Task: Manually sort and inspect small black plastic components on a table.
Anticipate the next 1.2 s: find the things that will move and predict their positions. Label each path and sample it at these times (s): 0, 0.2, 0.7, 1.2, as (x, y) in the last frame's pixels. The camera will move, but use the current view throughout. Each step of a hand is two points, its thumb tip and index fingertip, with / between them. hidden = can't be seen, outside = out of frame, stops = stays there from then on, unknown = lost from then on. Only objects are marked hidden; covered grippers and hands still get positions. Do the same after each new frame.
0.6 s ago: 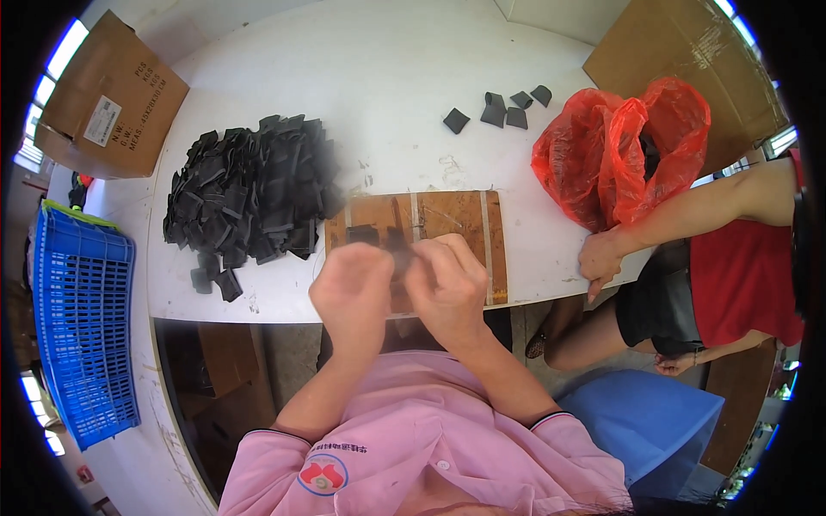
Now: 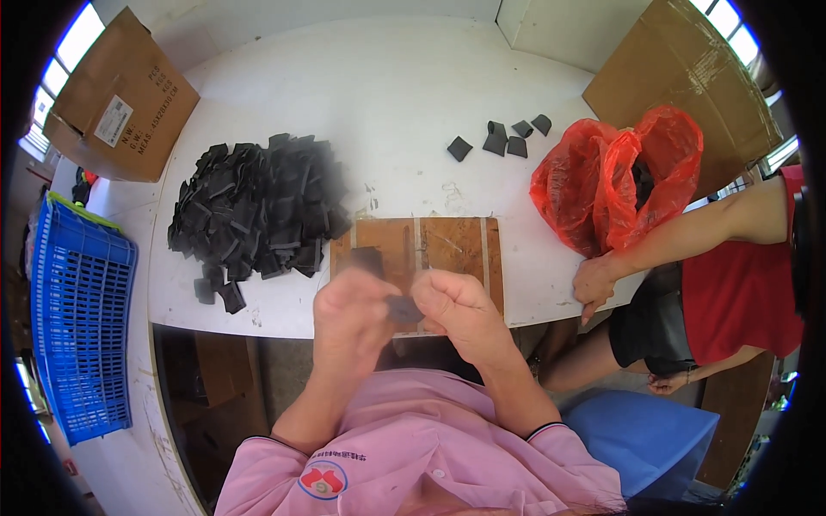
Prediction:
small black plastic component: (403, 310) (396, 266) (399, 249) (404, 242)
left hand: (369, 303)/(375, 287) (351, 255)/(371, 231) (374, 231)/(382, 223) (385, 239)/(392, 221)
right hand: (417, 285)/(416, 309) (413, 225)/(415, 253) (407, 213)/(408, 246) (402, 268)/(422, 227)

